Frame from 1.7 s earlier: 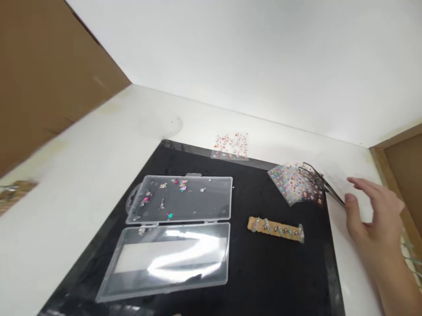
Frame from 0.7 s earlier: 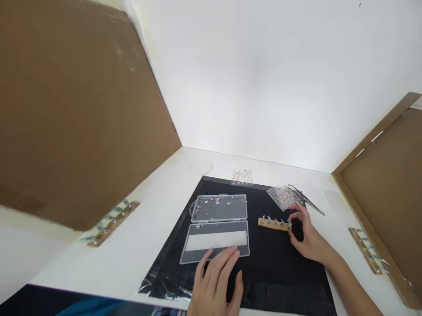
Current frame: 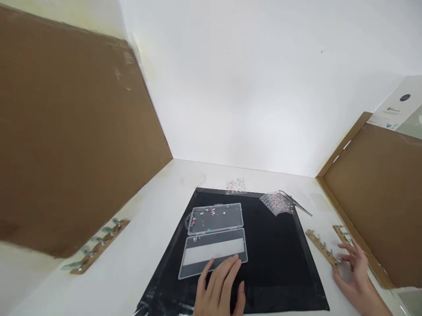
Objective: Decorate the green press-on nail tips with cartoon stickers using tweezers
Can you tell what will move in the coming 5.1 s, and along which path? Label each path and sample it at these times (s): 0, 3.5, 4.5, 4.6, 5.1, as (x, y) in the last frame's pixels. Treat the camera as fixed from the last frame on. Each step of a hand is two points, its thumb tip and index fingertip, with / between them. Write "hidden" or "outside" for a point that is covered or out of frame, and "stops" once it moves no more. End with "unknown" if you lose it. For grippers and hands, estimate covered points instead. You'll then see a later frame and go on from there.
wooden holder with decorated nail tips: (322, 248) hidden (334, 244) stops
clear sheet of pink cartoon stickers: (236, 186) (236, 186) (252, 216) stops
left hand: (233, 277)/(240, 263) (238, 222)/(238, 197) (261, 231)/(255, 198) (261, 234)/(246, 191) (256, 228)/(241, 200)

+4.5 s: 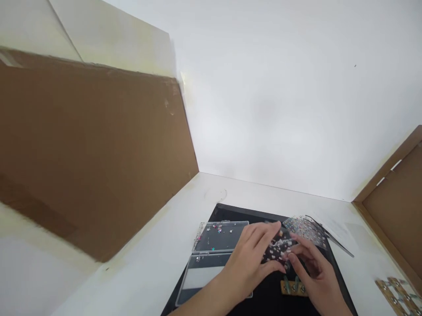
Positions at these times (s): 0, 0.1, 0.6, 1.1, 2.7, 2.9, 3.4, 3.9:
clear sheet of pink cartoon stickers: (278, 248) (274, 248) (276, 247) (279, 253) (278, 251) (276, 254) (274, 245) (283, 267)
left hand: (288, 270)/(280, 226) (288, 274)/(269, 214) (282, 266)/(263, 223) (282, 261)/(275, 241) (278, 260)/(279, 246) (284, 276)/(283, 254) (281, 261)/(281, 255) (295, 290)/(277, 286)
right hand: (290, 254)/(286, 237) (292, 254)/(292, 229) (292, 264)/(291, 241) (293, 262)/(296, 231) (293, 265)/(289, 245) (293, 263)/(289, 245) (293, 258)/(296, 235) (288, 269)/(281, 249)

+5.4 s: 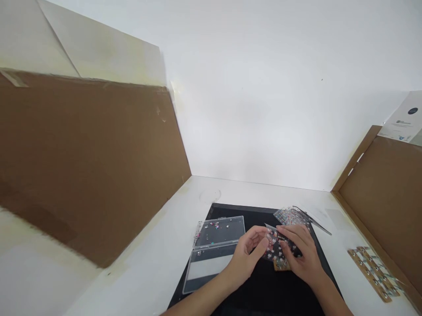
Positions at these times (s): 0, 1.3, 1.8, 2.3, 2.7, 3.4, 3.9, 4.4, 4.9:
clear sheet of pink cartoon stickers: (275, 243) (276, 239) (276, 235) (270, 236) (270, 232) (257, 229) stops
left hand: (268, 238)/(271, 235) (269, 236)/(270, 236) (276, 251)/(274, 247) (273, 246)/(275, 251) (254, 222)/(254, 222) (284, 270)/(283, 256) (279, 264)/(280, 265) (269, 242)/(269, 240) (261, 228)/(257, 221)
right hand: (284, 238)/(276, 230) (282, 243)/(276, 236) (279, 244)/(271, 235) (275, 247)/(270, 248) (285, 236)/(281, 235) (279, 254)/(265, 235) (281, 270)/(260, 245) (303, 218)/(311, 209) (308, 220)/(313, 214)

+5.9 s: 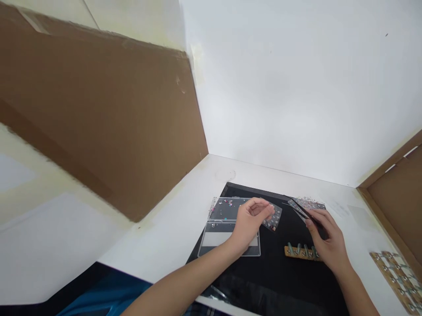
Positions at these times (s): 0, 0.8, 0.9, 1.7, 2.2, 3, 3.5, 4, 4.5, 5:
curved metal tweezers: (303, 215) (292, 209) (291, 209) (290, 208) (289, 208) (295, 208) (299, 209) (299, 209) (297, 217) (296, 220)
left hand: (278, 206)/(268, 207) (270, 202)/(267, 202) (270, 203)/(267, 202) (277, 207)/(270, 207) (274, 205)/(262, 198) (271, 201)/(265, 198) (271, 198)/(267, 199) (274, 211)/(276, 213) (276, 219)/(281, 222) (277, 220)/(282, 223)
right hand: (307, 219)/(303, 212) (303, 220)/(298, 213) (302, 220)/(297, 213) (301, 221)/(296, 213) (301, 221)/(296, 214) (304, 221)/(296, 215) (311, 217)/(302, 213) (312, 210)/(304, 210) (318, 217)/(305, 217) (319, 219)/(307, 221)

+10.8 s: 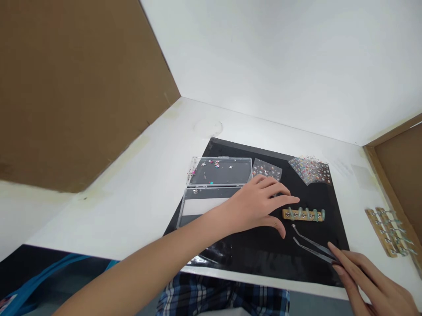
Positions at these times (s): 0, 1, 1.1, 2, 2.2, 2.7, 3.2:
curved metal tweezers: hidden (314, 245) (313, 245) (330, 204) (326, 200) stops
left hand: (290, 239)/(297, 200) (287, 230)/(292, 205) (287, 228)/(292, 207) (281, 243)/(289, 190) (282, 246)/(288, 189) (286, 250)/(287, 192) (287, 249)/(287, 193)

